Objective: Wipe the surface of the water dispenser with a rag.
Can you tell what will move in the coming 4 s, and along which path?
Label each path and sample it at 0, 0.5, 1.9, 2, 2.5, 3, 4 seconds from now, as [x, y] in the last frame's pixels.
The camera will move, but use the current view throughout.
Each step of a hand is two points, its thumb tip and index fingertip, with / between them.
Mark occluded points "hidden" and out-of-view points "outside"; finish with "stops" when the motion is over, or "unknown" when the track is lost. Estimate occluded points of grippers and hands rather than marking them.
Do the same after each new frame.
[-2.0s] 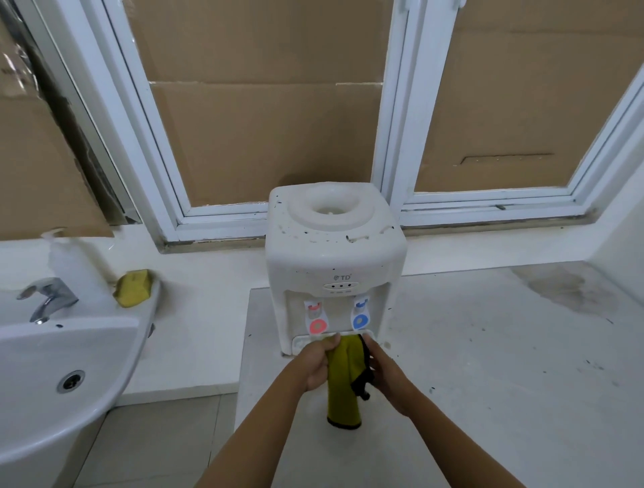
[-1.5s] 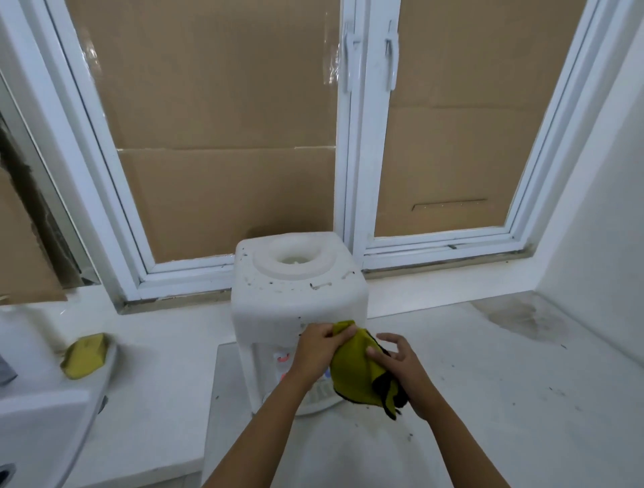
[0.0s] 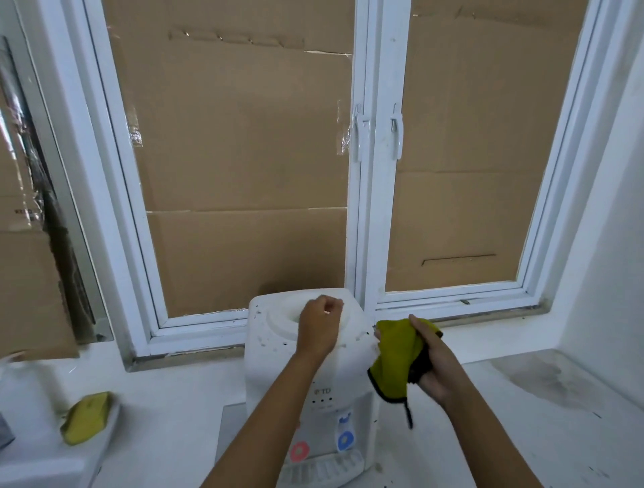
yellow-green rag with black trim: [401, 355] [373, 323] [331, 343] [348, 342] [311, 367] [307, 400] [368, 349]
left hand: [337, 298]/[341, 305] [320, 298]/[311, 288] [293, 279]/[309, 292] [291, 282]/[308, 295] [302, 286]/[310, 296] [314, 318]/[307, 304] [303, 292]/[312, 305]
right hand: [408, 320]/[388, 330] [360, 305]/[371, 320] [328, 344]/[327, 344] [342, 341]/[344, 354] [311, 387]/[302, 355] [308, 413]/[292, 389] [371, 364]/[373, 338]

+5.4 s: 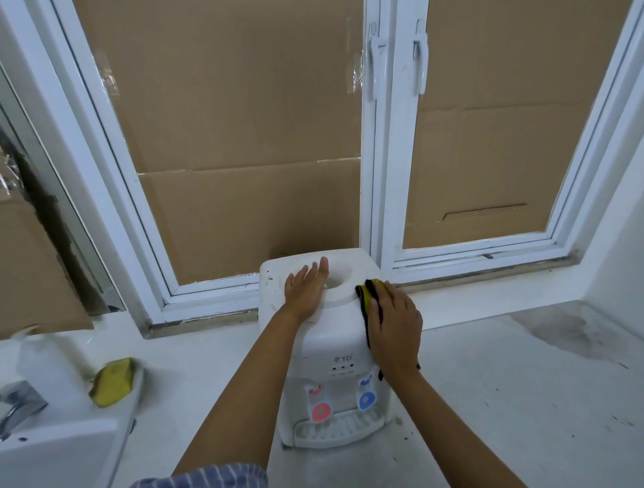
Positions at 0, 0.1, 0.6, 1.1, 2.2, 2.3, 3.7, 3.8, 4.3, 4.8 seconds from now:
yellow-green rag with black trim: [374, 307] [376, 316] [378, 298] [372, 301] [358, 264] [348, 260] [374, 305] [375, 299] [353, 260] [370, 266]
left hand: [325, 262]/[323, 267] [326, 266]/[322, 264] [335, 280]/[314, 265] [327, 257]/[300, 249] [321, 263]/[302, 256] stops
right hand: [375, 300]/[377, 283] [371, 316]/[376, 295] [367, 278]/[369, 265] [368, 286]/[368, 269] [352, 252]/[349, 247] [341, 246]/[339, 244] [371, 289]/[371, 272] [370, 278]/[368, 265] [335, 244]/[336, 251] [357, 243]/[365, 252]

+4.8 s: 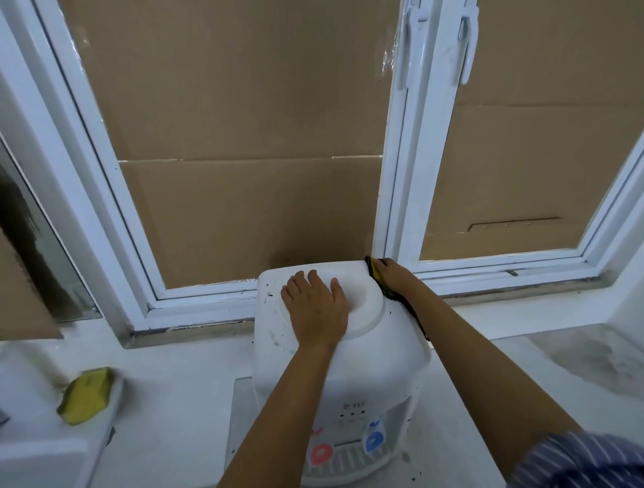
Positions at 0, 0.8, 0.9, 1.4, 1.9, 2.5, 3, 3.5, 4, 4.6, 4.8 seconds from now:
yellow-green rag with black trim: [383, 281] [402, 369] [399, 371] [395, 418] [404, 410] [389, 440] [397, 428] [375, 471] [410, 479] [359, 461] [392, 440]
left hand: [331, 280]/[311, 273] [330, 281]/[310, 276] [330, 282]/[309, 277] [329, 282]/[308, 276] [330, 280]/[307, 272] [398, 334]/[376, 301] [399, 337]/[380, 303] [396, 338]/[380, 306] [399, 336]/[384, 311] [327, 345]/[325, 320] [324, 360]/[322, 332]
right hand: [372, 255]/[378, 263] [407, 351]/[398, 329] [409, 360]/[404, 334] [432, 380]/[426, 365] [433, 375]/[417, 359] [410, 401]/[397, 398] [415, 412]/[411, 394] [403, 446]/[399, 452] [425, 447]/[429, 444] [362, 432]/[369, 419] [392, 417]/[398, 405]

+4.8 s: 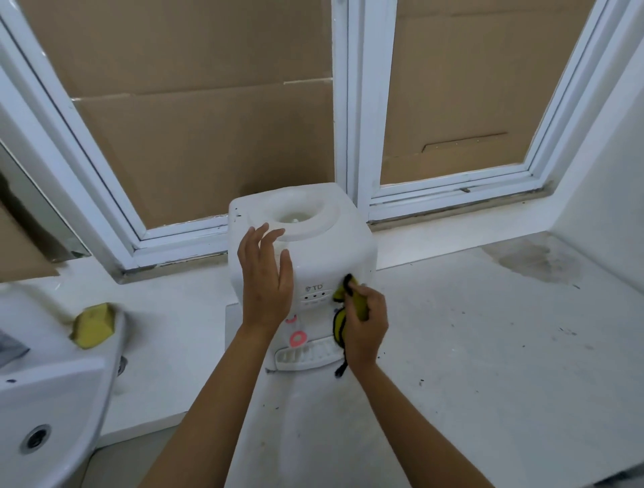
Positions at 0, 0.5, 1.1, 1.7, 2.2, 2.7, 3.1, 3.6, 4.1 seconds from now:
yellow-green rag with black trim: [348, 313] [381, 329] [363, 345] [364, 383] [340, 399] [308, 446] [229, 475] [191, 369] [228, 258]
left hand: [284, 250]/[281, 231] [292, 258]/[285, 239] [329, 260]/[314, 231] [324, 263]/[311, 236] [333, 369]/[330, 359] [287, 396]/[291, 415] [215, 401]/[205, 444] [158, 322]/[201, 322] [248, 226]/[257, 235]
right hand: [348, 298]/[352, 287] [395, 297]/[394, 298] [367, 327]/[372, 319] [365, 357]/[364, 358] [354, 362]/[336, 354] [338, 360]/[305, 389] [252, 416]/[247, 400] [175, 300]/[189, 301] [315, 204]/[314, 202]

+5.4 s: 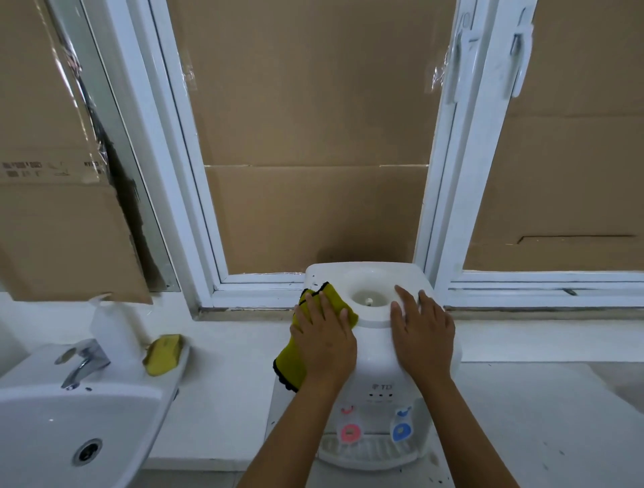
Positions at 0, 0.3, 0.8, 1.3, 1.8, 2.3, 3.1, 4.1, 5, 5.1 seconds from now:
yellow-green rag with black trim: [310, 334] [320, 294] [325, 273] [323, 269] [315, 273] [315, 298] [316, 299] [312, 353] [318, 283] [319, 280]
left hand: [344, 317]/[328, 319] [329, 297]/[328, 299] [333, 283]/[340, 277] [343, 255]/[345, 265] [320, 264]/[320, 257] [327, 298]/[321, 279] [328, 297]/[322, 280] [353, 338]/[347, 331] [324, 284]/[328, 270] [323, 280]/[330, 269]

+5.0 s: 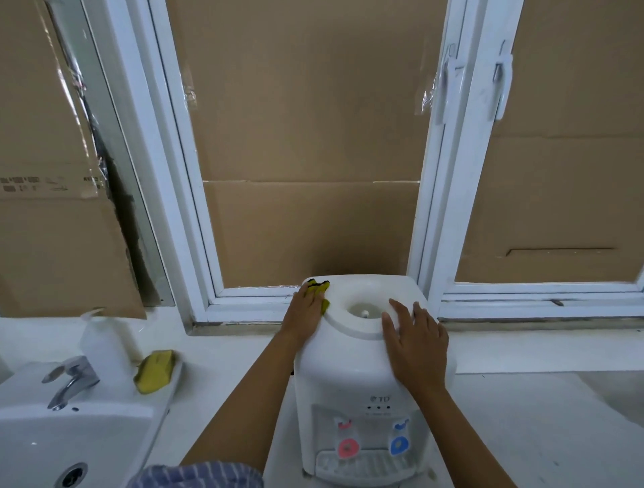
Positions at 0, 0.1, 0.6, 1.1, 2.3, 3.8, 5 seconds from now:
yellow-green rag with black trim: [315, 296] [315, 293] [303, 316] [311, 386] [354, 396] [302, 377] [305, 303]
left hand: [320, 297]/[324, 283] [320, 293]/[326, 281] [312, 299]/[303, 286] [330, 351]/[310, 335] [394, 371]/[358, 359] [319, 340]/[314, 330] [309, 274]/[313, 270]
right hand: [390, 318]/[396, 302] [385, 319]/[395, 302] [385, 321]/[395, 304] [385, 320]/[395, 305] [419, 313]/[401, 300] [414, 320]/[403, 303] [314, 334]/[330, 312]

